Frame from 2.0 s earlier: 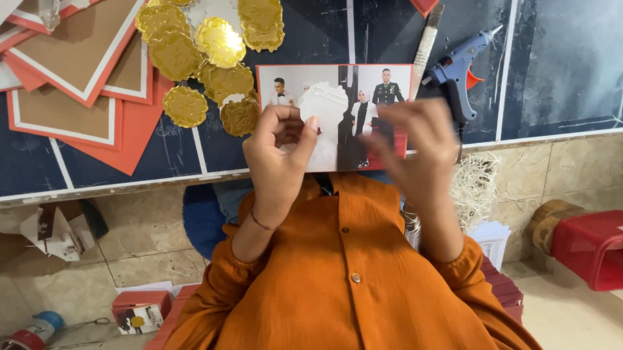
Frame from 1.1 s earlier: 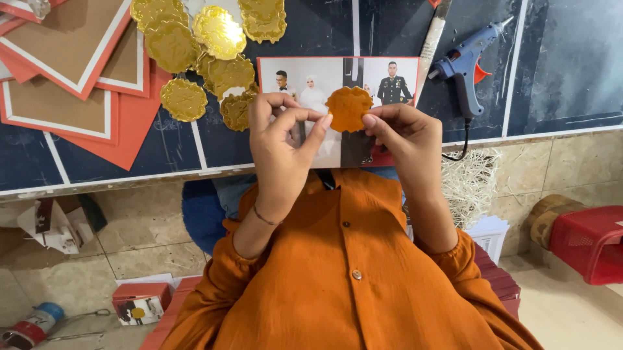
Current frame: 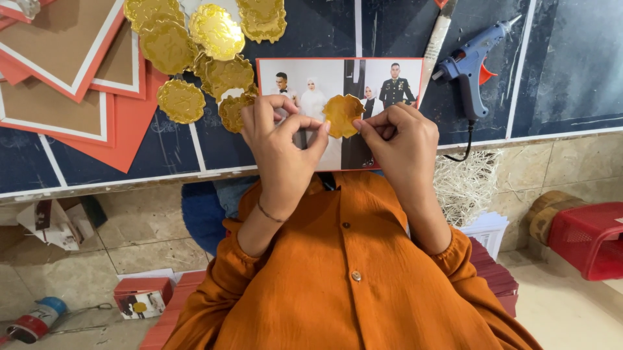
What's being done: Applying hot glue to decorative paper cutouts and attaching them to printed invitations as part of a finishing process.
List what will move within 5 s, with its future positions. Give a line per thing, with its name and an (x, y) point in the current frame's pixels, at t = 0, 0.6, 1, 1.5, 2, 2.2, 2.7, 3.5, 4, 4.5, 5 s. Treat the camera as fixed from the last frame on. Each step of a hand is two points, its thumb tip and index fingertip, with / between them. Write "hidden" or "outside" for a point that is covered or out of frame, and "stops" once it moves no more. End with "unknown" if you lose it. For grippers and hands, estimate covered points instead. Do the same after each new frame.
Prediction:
blue hot glue gun: (469, 64) (469, 64) (469, 64) (469, 64) (469, 64) (469, 64) (469, 64) (469, 64) (469, 64) (469, 64) (503, 63)
gold scalloped paper cutout: (343, 116) (343, 116) (342, 116) (345, 115) (348, 114) (348, 114) (402, 108) hidden hidden hidden hidden
red-bordered photo invitation: (339, 115) (339, 115) (339, 115) (339, 115) (339, 115) (348, 115) (400, 108) hidden hidden hidden hidden
gold scalloped paper cutout: hidden hidden hidden hidden hidden hidden (254, 26) (336, 99) (355, 105) (365, 109) (343, 110)
gold scalloped paper cutout: hidden hidden hidden hidden hidden hidden hidden (300, 102) (214, 69) stops
left hand: (326, 121)/(315, 131) (325, 120)/(314, 132) (323, 122)/(309, 132) (420, 71)/(393, 1) (382, 62)/outside outside (234, 30)/(226, 38) (308, 122)/(284, 108) (332, 127)/(329, 111) (349, 121)/(344, 114) (333, 119)/(322, 113)
right hand: (361, 123)/(369, 126) (360, 124)/(369, 125) (361, 122)/(372, 119) (402, 114)/(400, 99) (391, 129)/(420, 121) (401, 127)/(416, 129) (476, 117)/(485, 114) (350, 104)/(356, 113) (371, 109)/(373, 124) (423, 112)/(412, 106) (483, 94)/(490, 76)

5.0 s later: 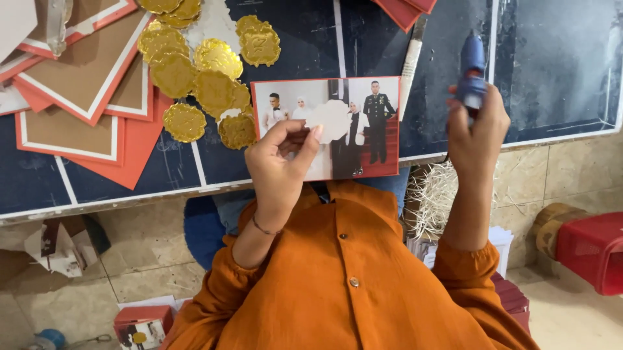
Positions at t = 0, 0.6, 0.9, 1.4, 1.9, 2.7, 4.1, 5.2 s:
blue hot glue gun: (472, 76) (389, 151) (386, 152) (386, 158) (384, 147) (442, 74) (434, 79) (434, 79)
gold scalloped paper cutout: (328, 121) (322, 126) (317, 125) (307, 117) (311, 121) (308, 114) (332, 125) (330, 129)
left hand: (319, 129)/(310, 124) (314, 135)/(304, 138) (311, 134)/(301, 140) (299, 127)/(289, 133) (303, 131)/(292, 135) (296, 123)/(291, 123) (313, 132)/(306, 138) (313, 135)/(305, 142)
right hand: (457, 103)/(461, 88) (371, 160)/(392, 159) (369, 159)/(392, 161) (372, 163)/(395, 166) (366, 155)/(396, 160) (432, 105)/(454, 83) (348, 130)/(353, 130) (349, 134)/(357, 137)

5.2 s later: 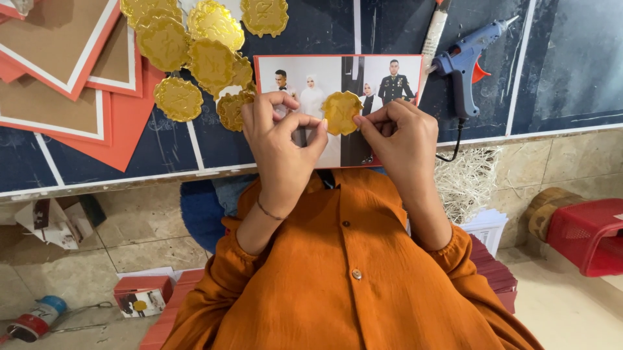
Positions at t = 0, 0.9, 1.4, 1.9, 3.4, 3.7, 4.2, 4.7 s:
gold scalloped paper cutout: (342, 113) (341, 112) (351, 116) hidden (362, 142) (379, 154) outside hidden
red-bordered photo invitation: (337, 112) (337, 112) (337, 112) (337, 112) (362, 142) (375, 157) outside hidden
gold scalloped paper cutout: (264, 15) (264, 15) (264, 15) (264, 15) (205, 35) (214, 56) (222, 87) (332, 114)
left hand: (323, 120)/(314, 128) (320, 121)/(311, 129) (373, 63)/(347, 35) (411, 82)/outside (205, 44)/(196, 46) (211, 64)/(204, 66) (215, 99)/(232, 112) (319, 121)/(298, 110)
right hand: (361, 119)/(369, 122) (360, 118)/(369, 122) (384, 111)/(373, 101) (438, 117)/(438, 109) (440, 136)/(437, 128) (460, 132)/(446, 92) outside (346, 112)/(355, 108)

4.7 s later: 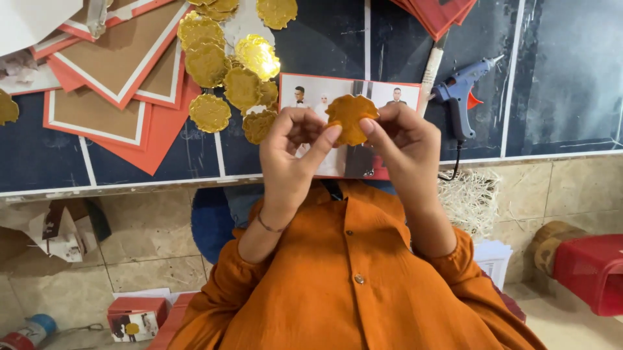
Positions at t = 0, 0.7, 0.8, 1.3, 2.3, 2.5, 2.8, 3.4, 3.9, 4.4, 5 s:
blue hot glue gun: (458, 87) (458, 87) (458, 87) (465, 125) (401, 160) (402, 162) (407, 152) (396, 154) (480, 84) (467, 89) (467, 89)
gold scalloped paper cutout: (351, 120) (348, 120) (345, 119) (347, 121) (335, 115) (328, 113) (337, 119) (326, 113) (339, 110) (355, 120) (361, 125)
left hand: (339, 127)/(321, 118) (342, 130)/(331, 129) (338, 128)/(327, 129) (341, 129)/(328, 131) (328, 122)/(319, 128) (322, 118)/(312, 125) (329, 128)/(323, 128) (319, 120)/(311, 125) (325, 115)/(324, 116) (344, 128)/(335, 127) (339, 150)/(338, 141)
right hand: (361, 122)/(368, 120) (408, 125)/(407, 112) (443, 117)/(466, 98) (447, 147)/(440, 136) (387, 164)/(411, 168) (392, 165)/(415, 172) (387, 156)/(412, 162) (384, 157)/(412, 164) (463, 113)/(488, 93) (348, 137)/(360, 123) (380, 132)/(377, 135)

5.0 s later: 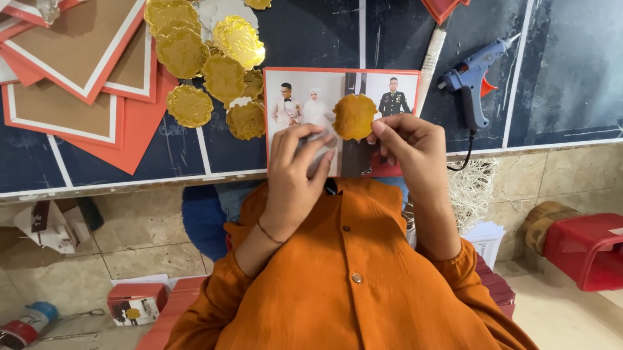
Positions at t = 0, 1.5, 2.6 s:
gold scalloped paper cutout: (354, 117) (343, 126) (342, 127)
left hand: (330, 147)/(330, 137) (333, 127)/(315, 139) (333, 128)/(316, 138)
right hand: (375, 125)/(372, 128) (360, 132)/(369, 137) (361, 132)/(369, 138)

